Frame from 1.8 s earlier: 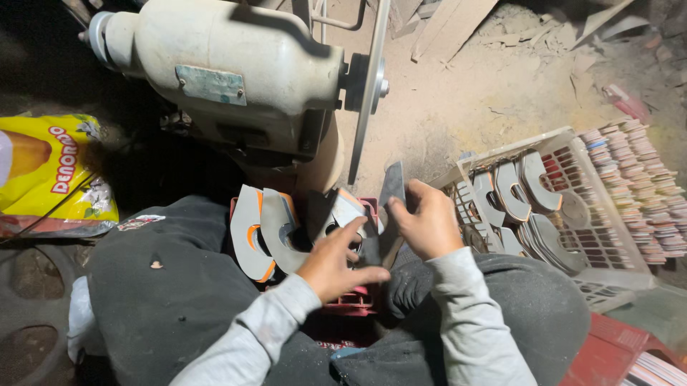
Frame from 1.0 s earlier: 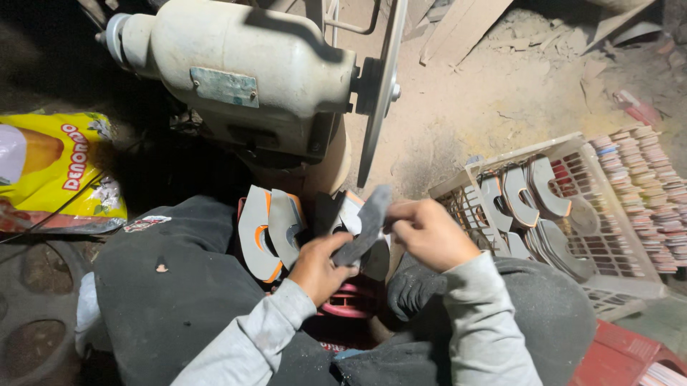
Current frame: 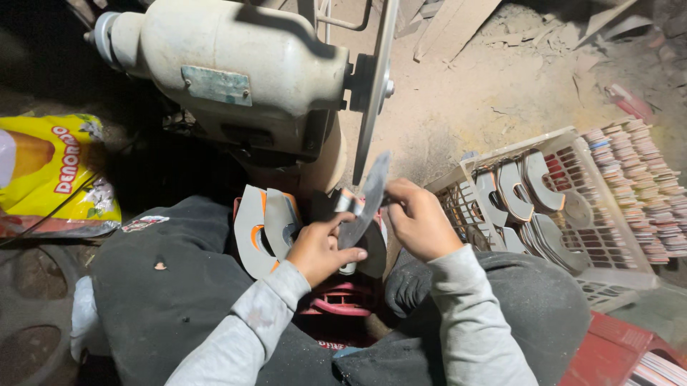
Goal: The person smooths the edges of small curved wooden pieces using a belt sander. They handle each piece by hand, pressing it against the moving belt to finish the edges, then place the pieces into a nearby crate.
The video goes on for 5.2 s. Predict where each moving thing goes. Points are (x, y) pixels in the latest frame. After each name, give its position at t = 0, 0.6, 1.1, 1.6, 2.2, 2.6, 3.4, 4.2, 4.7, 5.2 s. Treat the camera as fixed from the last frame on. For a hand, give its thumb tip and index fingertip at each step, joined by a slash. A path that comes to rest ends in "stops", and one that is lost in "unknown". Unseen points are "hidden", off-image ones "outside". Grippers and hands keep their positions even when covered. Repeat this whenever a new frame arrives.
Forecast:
curved mottled gray piece: (368, 202) (358, 210) (359, 187) (375, 221) (365, 187) (357, 191) (355, 196) (353, 211) (358, 196) (355, 215)
left hand: (360, 258)/(351, 224) (365, 262)/(370, 239) (369, 207)/(362, 208) (405, 292)/(391, 268) (369, 228)/(370, 214) (364, 219)/(367, 205) (360, 232)/(370, 210) (361, 260)/(350, 222) (366, 239)/(369, 225) (351, 257)/(334, 221)
right hand: (396, 207)/(379, 191) (381, 215)/(363, 194) (380, 172)/(368, 141) (386, 248)/(382, 205) (387, 174)/(375, 166) (381, 183)/(364, 160) (381, 190)/(366, 168) (396, 216)/(377, 203) (387, 193)/(370, 173) (408, 218)/(382, 205)

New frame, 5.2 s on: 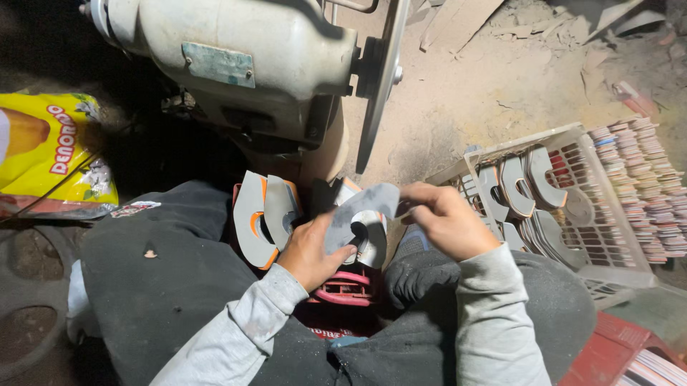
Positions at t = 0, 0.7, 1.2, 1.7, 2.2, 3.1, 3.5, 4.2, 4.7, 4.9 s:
curved mottled gray piece: (359, 206) (363, 195) (358, 190) (356, 194) (362, 200) (379, 200) (364, 185) (369, 204) (357, 202) (353, 204)
left hand: (353, 248)/(336, 211) (361, 244)/(353, 205) (361, 221)/(368, 206) (359, 241)/(346, 221) (358, 245)/(349, 211) (369, 251)/(350, 214) (367, 213)/(371, 206) (358, 255)/(354, 221) (328, 220)/(314, 197) (327, 221)/(315, 198)
right hand: (413, 211)/(387, 196) (417, 173)/(390, 174) (380, 182)/(368, 161) (399, 203)/(379, 194) (411, 191)/(386, 177) (384, 215)/(391, 208) (383, 170)/(374, 149) (386, 218)/(380, 206) (374, 211)/(371, 193) (369, 209)/(372, 193)

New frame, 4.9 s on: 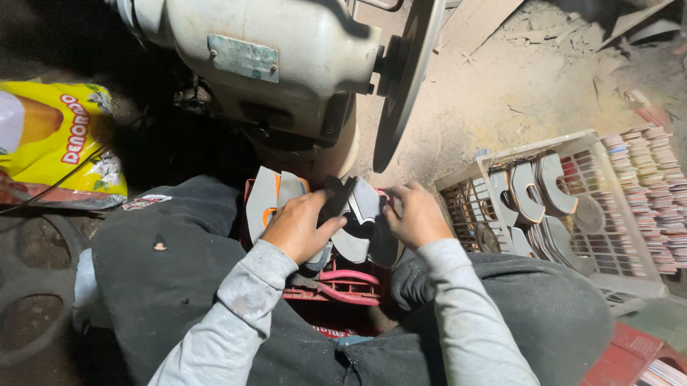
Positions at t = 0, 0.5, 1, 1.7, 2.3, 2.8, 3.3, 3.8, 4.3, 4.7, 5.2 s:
curved gray and white piece: (335, 200) (335, 205) (394, 231) (381, 179) (389, 176) (380, 205) (383, 174) (392, 196) (381, 184) (397, 190) (380, 194)
left hand: (345, 219)/(332, 195) (332, 208)/(326, 188) (387, 259)/(397, 255) (391, 204)/(388, 195) (384, 228)/(383, 208) (385, 251)/(383, 233) (386, 204)/(386, 198) (376, 241)/(371, 215) (388, 226)/(385, 204) (391, 233)/(384, 206) (380, 231)/(385, 221)
right hand: (385, 208)/(388, 192) (349, 249)/(354, 229) (434, 215)/(425, 202) (405, 153)/(393, 130) (409, 173)/(398, 153) (404, 191)/(389, 178) (402, 162)/(395, 131) (420, 194)/(403, 185) (407, 175)/(399, 144) (417, 172)/(407, 167) (401, 188)/(390, 161)

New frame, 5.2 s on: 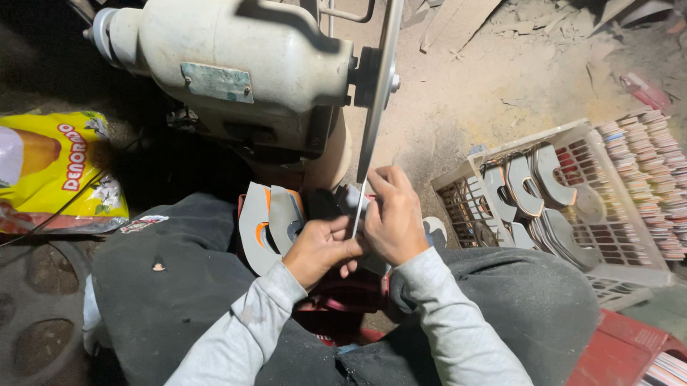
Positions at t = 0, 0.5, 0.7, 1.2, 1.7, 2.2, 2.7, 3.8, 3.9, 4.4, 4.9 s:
curved gray and white piece: (360, 208) (367, 192) (358, 206) (367, 183) (369, 223) (364, 182) (376, 208) (362, 184) (363, 187) (370, 191) (361, 214)
left hand: (362, 245)/(368, 233) (367, 241)/(367, 223) (363, 246)/(366, 227) (367, 233)/(371, 212) (356, 271)/(348, 241) (369, 214)/(372, 204) (382, 264)/(375, 252) (369, 209)/(368, 200) (369, 213)/(372, 197) (376, 249)/(361, 207) (370, 272)/(373, 226)
right hand: (379, 201)/(366, 175) (387, 193)/(376, 166) (378, 201)/(364, 173) (384, 190)/(374, 158) (392, 239)/(373, 220) (386, 184)/(372, 147) (383, 242)/(381, 209) (388, 167)/(370, 135) (387, 171)/(371, 141) (393, 191)/(377, 181) (388, 205)/(371, 194)

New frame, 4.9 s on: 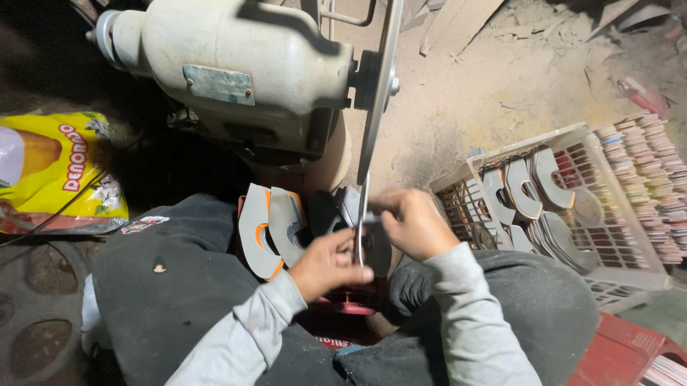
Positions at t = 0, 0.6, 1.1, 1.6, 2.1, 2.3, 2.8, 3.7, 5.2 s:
curved gray and white piece: (362, 217) (368, 191) (361, 192) (359, 195) (357, 205) (356, 201) (353, 213) stops
left hand: (370, 274)/(374, 228) (374, 255)/(372, 212) (368, 223)/(375, 207) (369, 230)/(373, 213) (364, 262)/(356, 211) (368, 249)/(374, 213) (362, 274)/(364, 225) (361, 268)/(339, 212) (358, 274)/(340, 217)
right hand: (389, 208)/(372, 197) (393, 184)/(380, 171) (384, 175)/(371, 157) (389, 179)/(374, 160) (392, 206)/(377, 196) (385, 193)/(372, 179) (385, 206)/(371, 196) (403, 218)/(379, 213) (401, 220)/(390, 208)

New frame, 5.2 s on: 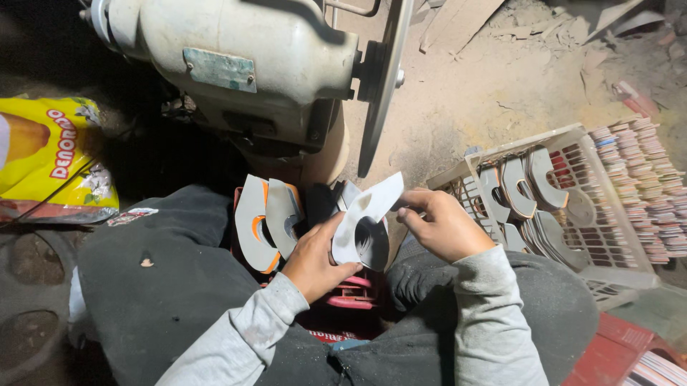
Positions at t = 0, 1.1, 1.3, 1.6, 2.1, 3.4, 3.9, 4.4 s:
curved gray and white piece: (362, 209) (360, 194) (359, 208) (383, 231) (381, 225) (358, 215) (358, 215) hidden
curved gray piece with dark face: hidden hidden hidden (318, 207) (318, 207) (318, 207) (335, 218) (374, 191)
left hand: (358, 269)/(341, 210) (362, 230)/(373, 203) (354, 271)/(344, 213) (381, 293)/(395, 261) (361, 265)/(358, 242) (310, 209)/(300, 189) (328, 275)/(323, 229) (366, 246)/(356, 215)
right hand: (403, 215)/(392, 203) (384, 191)/(369, 164) (396, 215)/(376, 204) (390, 227)/(382, 215) (391, 214)/(395, 210) (333, 250)/(329, 236) (333, 256)/(342, 221) (381, 196)/(377, 176)

